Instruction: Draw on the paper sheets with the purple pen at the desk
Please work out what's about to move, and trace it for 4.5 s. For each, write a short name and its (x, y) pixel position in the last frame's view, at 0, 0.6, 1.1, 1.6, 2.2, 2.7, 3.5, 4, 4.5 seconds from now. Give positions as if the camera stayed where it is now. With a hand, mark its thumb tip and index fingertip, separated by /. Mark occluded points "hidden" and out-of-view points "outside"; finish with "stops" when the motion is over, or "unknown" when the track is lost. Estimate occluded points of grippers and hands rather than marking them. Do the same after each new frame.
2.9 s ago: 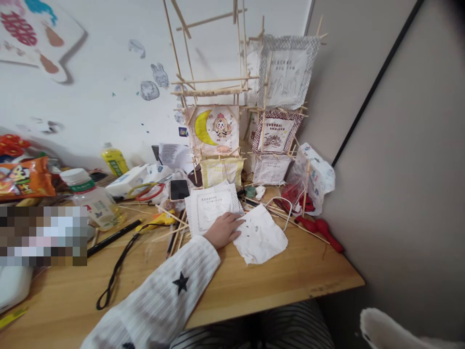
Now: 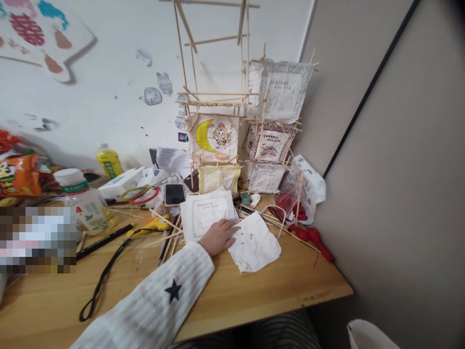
purple pen: hidden (279, 220) (275, 221) (271, 226) (262, 237) (257, 242) stops

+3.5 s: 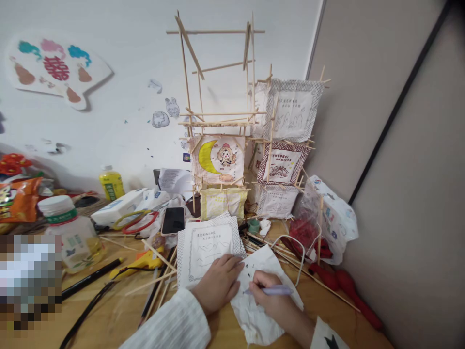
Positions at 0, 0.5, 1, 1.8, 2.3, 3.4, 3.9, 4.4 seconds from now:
purple pen: (270, 290) (271, 292) (274, 289) (273, 276) (265, 279) (267, 279) (269, 278) (271, 277)
right hand: (251, 285)/(258, 295) (251, 286)/(258, 297) (253, 282)/(259, 295) (258, 269)/(251, 276) (253, 276)/(253, 288) (256, 276)/(255, 288) stops

